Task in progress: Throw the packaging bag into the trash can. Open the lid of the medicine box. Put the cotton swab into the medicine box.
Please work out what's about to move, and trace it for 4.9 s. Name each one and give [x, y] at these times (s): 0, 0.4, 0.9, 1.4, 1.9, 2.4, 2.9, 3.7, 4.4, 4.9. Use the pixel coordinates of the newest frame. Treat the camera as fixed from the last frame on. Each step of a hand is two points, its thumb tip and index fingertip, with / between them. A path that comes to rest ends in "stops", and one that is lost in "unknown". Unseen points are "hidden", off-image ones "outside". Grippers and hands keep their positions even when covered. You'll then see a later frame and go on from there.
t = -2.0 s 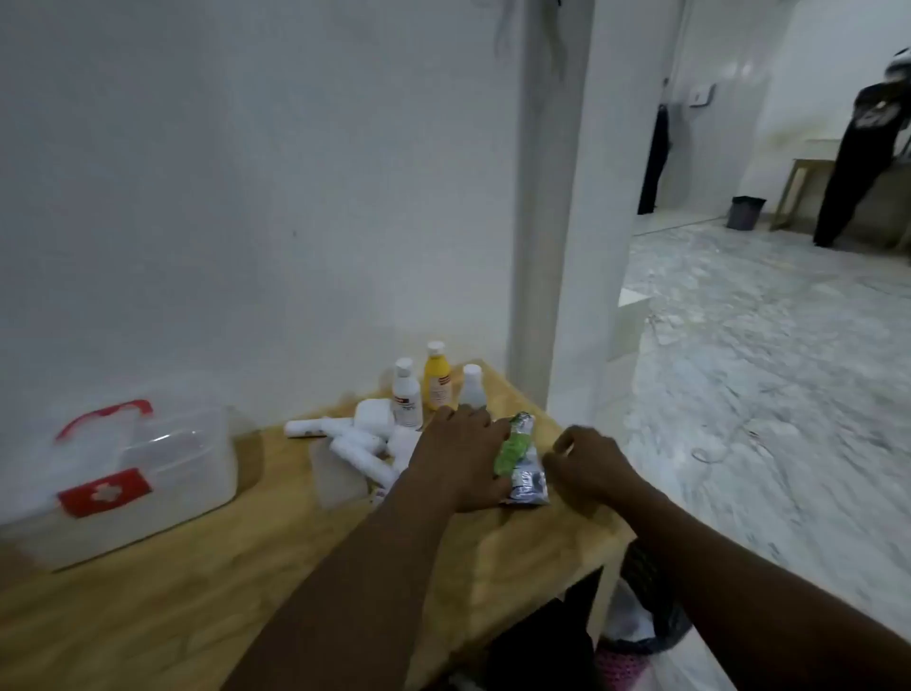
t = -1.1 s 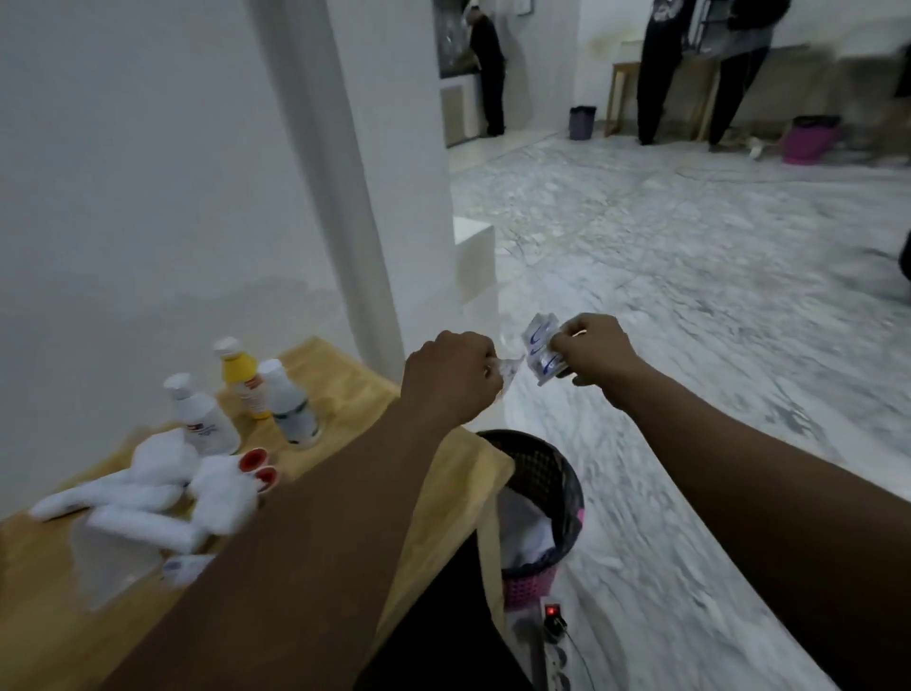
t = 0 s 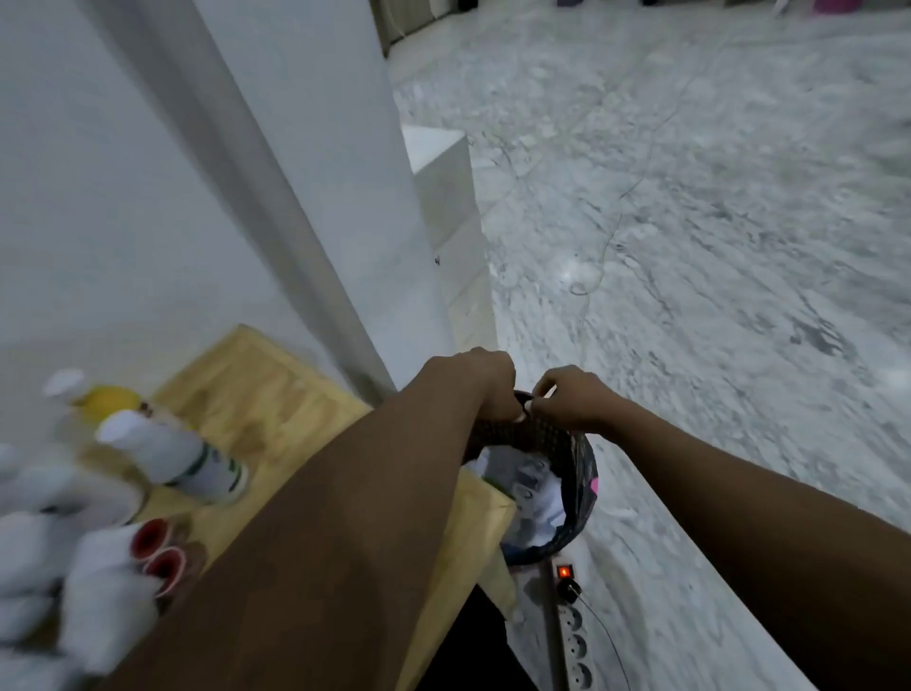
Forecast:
left hand: [523, 415]/[503, 390] [355, 446]/[345, 398] outside outside outside outside unknown
right hand: [532, 404]/[544, 408] [355, 386]/[363, 379] outside outside outside outside outside outside outside outside

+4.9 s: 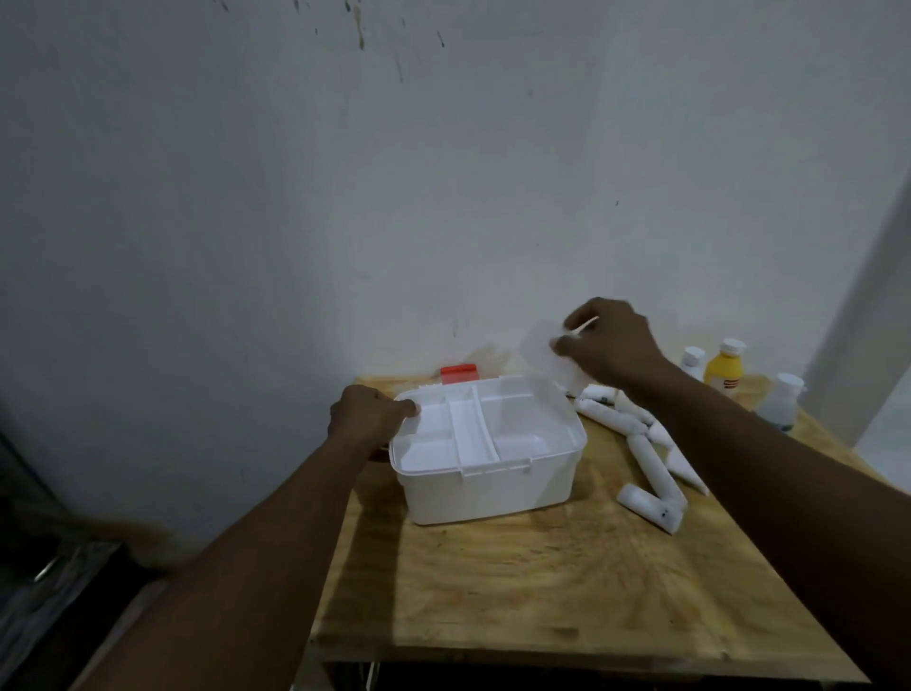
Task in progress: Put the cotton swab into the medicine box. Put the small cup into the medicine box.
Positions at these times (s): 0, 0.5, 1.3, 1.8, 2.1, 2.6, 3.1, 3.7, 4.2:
white medicine box with clear lid: [487, 452] [482, 453] [479, 454] [484, 455] [504, 454] [509, 451] [502, 459] [505, 464] [518, 448]
flat translucent cotton swab packet: [552, 356] [501, 422] [508, 444] hidden hidden hidden hidden hidden hidden
short white roll: [649, 509] [649, 509] [649, 509] [649, 509] [649, 509] [641, 468] [495, 439] [494, 450] hidden
left hand: [422, 404]/[401, 417] [422, 403]/[399, 420] [421, 404]/[400, 420] [424, 402]/[401, 416] [439, 397]/[417, 415] [442, 396]/[418, 413] [444, 395]/[424, 413] [445, 398]/[421, 412] [595, 357]/[587, 348]
right hand: [552, 340]/[565, 327] [524, 429]/[522, 423] [475, 372]/[480, 427] [475, 378]/[486, 409] [605, 355]/[596, 366] [619, 437]/[627, 441] [479, 409]/[481, 400] [482, 424]/[483, 418] [739, 406]/[730, 407]

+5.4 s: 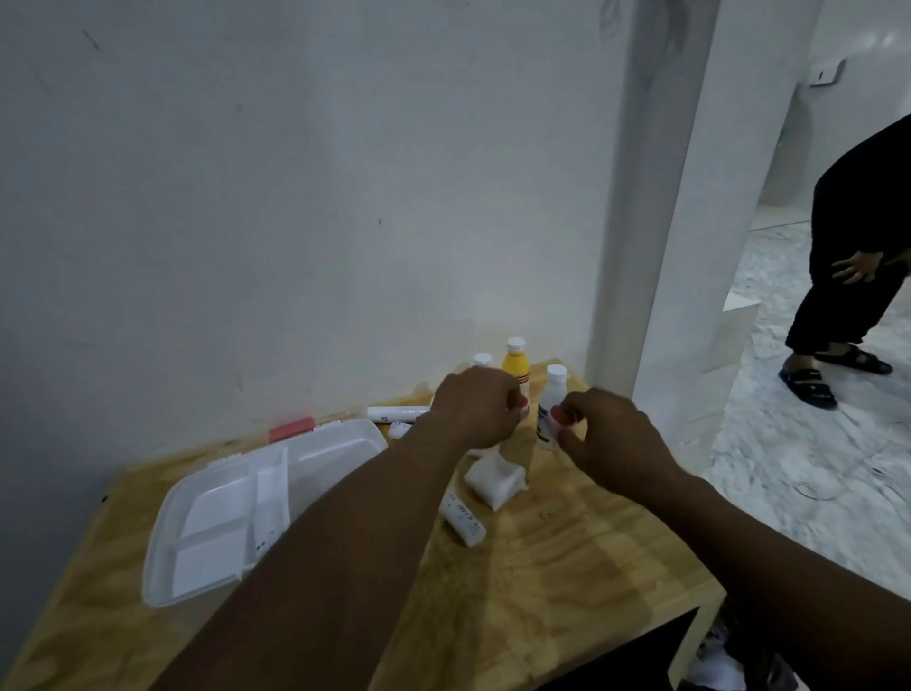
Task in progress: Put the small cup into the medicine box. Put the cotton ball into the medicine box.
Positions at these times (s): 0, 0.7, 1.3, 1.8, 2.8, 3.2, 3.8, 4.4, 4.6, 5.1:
small red and white cup: [561, 419] [257, 481] [263, 492] stops
small red and white cup: [521, 405] [227, 434] [271, 453] [271, 466] stops
white cotton wad: [437, 417] [437, 417] [437, 417] [437, 417] [456, 417] [375, 332] [192, 509] [199, 524] [205, 501] [205, 501]
white cotton wad: [494, 479] [494, 479] [494, 479] [494, 479] [498, 465] [437, 385] [182, 573] [189, 584] [192, 555] [192, 555]
left hand: [525, 404]/[513, 405] [238, 438]/[234, 430] [277, 454]/[277, 442] [275, 437]/[274, 438] [445, 402]/[449, 394] [366, 340]/[366, 331] [202, 498]/[211, 485] [180, 500]/[226, 494] [209, 454]/[240, 458] [399, 409]/[413, 407]
right hand: [551, 425]/[558, 420] [244, 479]/[250, 470] [315, 479]/[302, 470] [328, 457]/[316, 454] [505, 462]/[503, 464] [447, 375]/[446, 388] [156, 576]/[193, 551] [180, 581]/[198, 570] [246, 478]/[237, 478] [448, 443]/[446, 447]

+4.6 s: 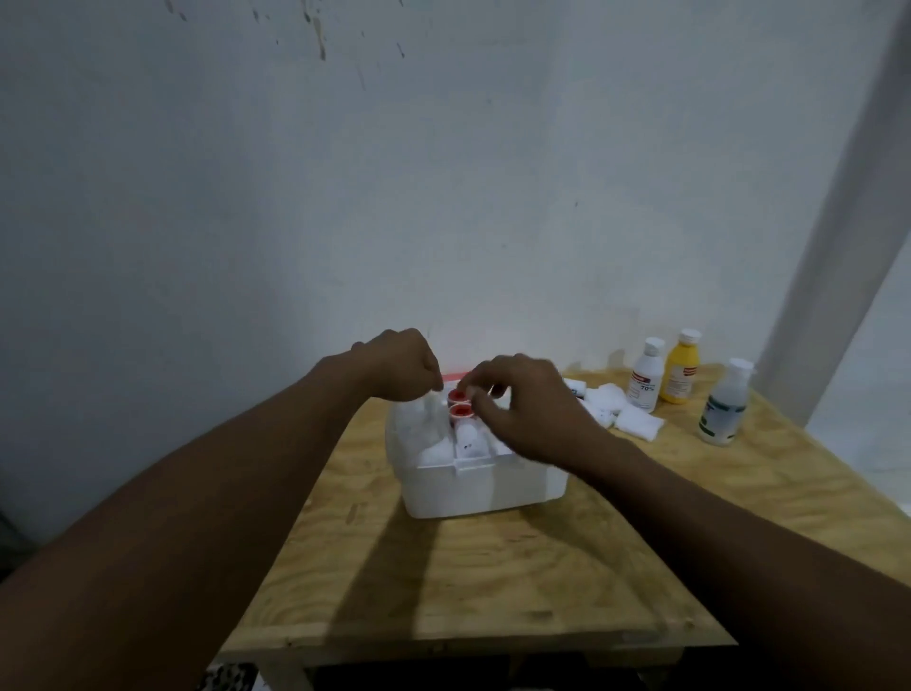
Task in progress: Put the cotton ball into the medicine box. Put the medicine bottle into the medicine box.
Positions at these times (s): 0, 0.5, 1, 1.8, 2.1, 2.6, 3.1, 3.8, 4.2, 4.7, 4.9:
white cotton pad: [639, 423] [639, 423] [639, 423] [635, 424] [636, 434] [604, 353] [408, 438] [415, 455] [424, 437] stops
white cotton pad: [606, 399] [606, 399] [606, 399] [619, 399] [616, 407] [569, 315] [419, 385] [419, 408] [422, 398] stops
left hand: [425, 375]/[442, 384] [573, 371]/[582, 374] [595, 412]/[599, 395] [599, 418]/[603, 400] [600, 403]/[601, 389] [552, 323]/[553, 324] [405, 387]/[410, 381] [415, 416]/[422, 402] [446, 353]/[450, 364] [658, 369]/[667, 328] [658, 366]/[674, 350]
right hand: [471, 391]/[460, 392] [616, 410]/[613, 414] [598, 453]/[598, 443] [648, 439]/[640, 427] [656, 437]/[644, 440] [621, 354]/[616, 360] [426, 429]/[417, 433] [436, 449]/[425, 456] [498, 362]/[478, 363] [733, 379]/[734, 349] [727, 386]/[733, 366]

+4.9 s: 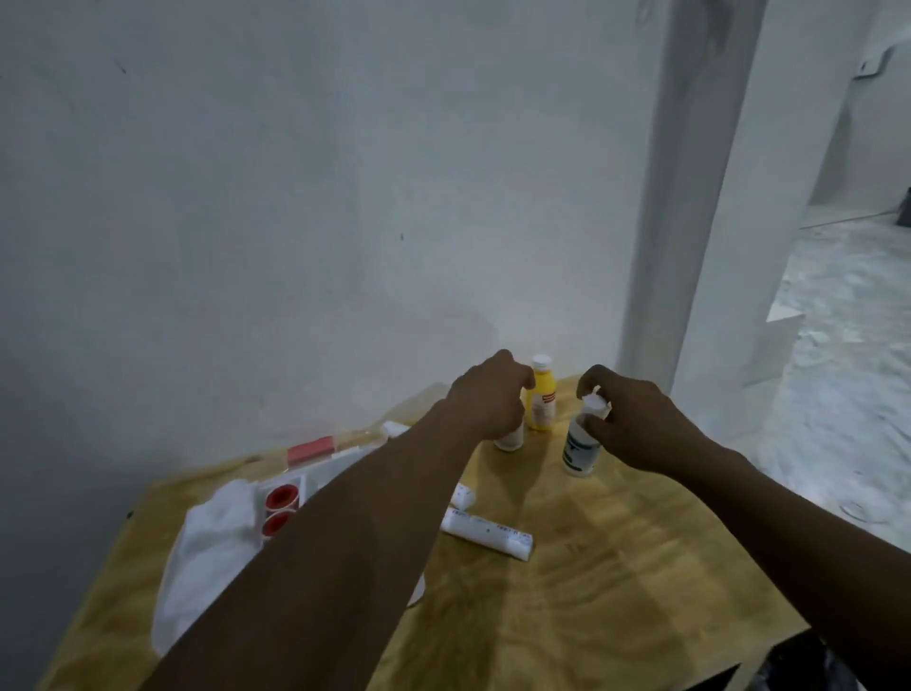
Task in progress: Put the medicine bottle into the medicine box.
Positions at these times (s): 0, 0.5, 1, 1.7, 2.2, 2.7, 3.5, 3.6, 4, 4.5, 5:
white bottle with red label: [510, 427] [402, 387] [326, 494] [335, 517] stops
white bottle with green label: [585, 437] [485, 369] [378, 493] stops
long white roll: [487, 534] [487, 534] [487, 534] [487, 534] [487, 534] [485, 534] [449, 386] [403, 412] [381, 499] [387, 538] [381, 532]
long white roll: [461, 496] [461, 496] [461, 496] [461, 496] [461, 496] [454, 498] [379, 406] [355, 419] [323, 496] [347, 553] [331, 558]
left hand: [515, 401]/[530, 379] [406, 351]/[403, 338] [336, 454]/[333, 429] [343, 480]/[344, 448] [378, 445]/[365, 428] [469, 487]/[487, 459] [397, 365]/[385, 357] [361, 376]/[347, 372] [329, 438]/[318, 432] [356, 551]/[354, 529] [353, 521]/[361, 517]
right hand: [578, 418]/[580, 395] [485, 337]/[487, 314] [361, 466]/[358, 441] [355, 468]/[354, 436] [415, 423]/[416, 412] [518, 567]/[519, 529] [454, 353]/[461, 346] [409, 377]/[416, 368] [368, 469]/[371, 449] [386, 536]/[382, 516] [377, 507]/[378, 502]

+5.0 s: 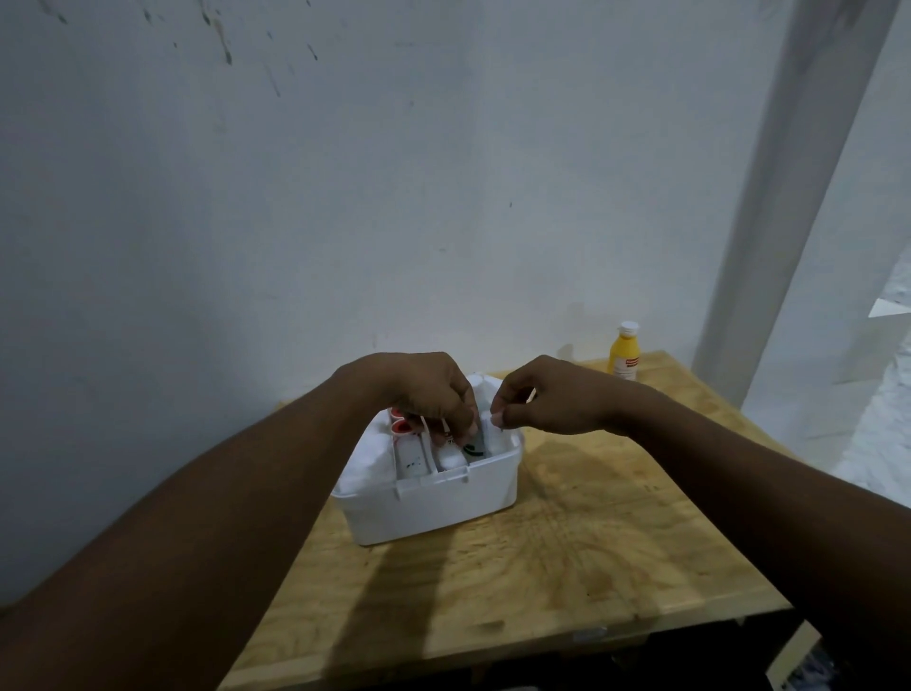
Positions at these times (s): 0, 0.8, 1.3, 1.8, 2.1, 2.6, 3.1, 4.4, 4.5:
yellow bottle: [623, 352] [623, 352] [623, 352] [623, 352] [628, 351] [633, 351] [617, 344] [484, 420] [484, 426]
long white roll: [494, 436] [479, 451] [481, 450] [470, 453] stops
long white roll: [508, 386] [508, 386] [508, 386] [508, 386] [508, 386] [523, 364] [538, 340] [456, 423] [455, 434]
left hand: [466, 431]/[470, 431] [453, 456]/[465, 442] [460, 446]/[468, 434] [465, 397]/[471, 402] [503, 335]/[505, 338] [526, 397]/[535, 388] [543, 331]/[533, 318] [462, 415]/[453, 403] [460, 425]/[452, 410]
right hand: [493, 415]/[490, 415] [488, 444]/[477, 435] [488, 437]/[482, 428] [509, 400]/[505, 403] [580, 339]/[579, 337] [630, 347]/[621, 329] [620, 324]/[608, 316] [476, 395]/[464, 377] [475, 404]/[465, 385]

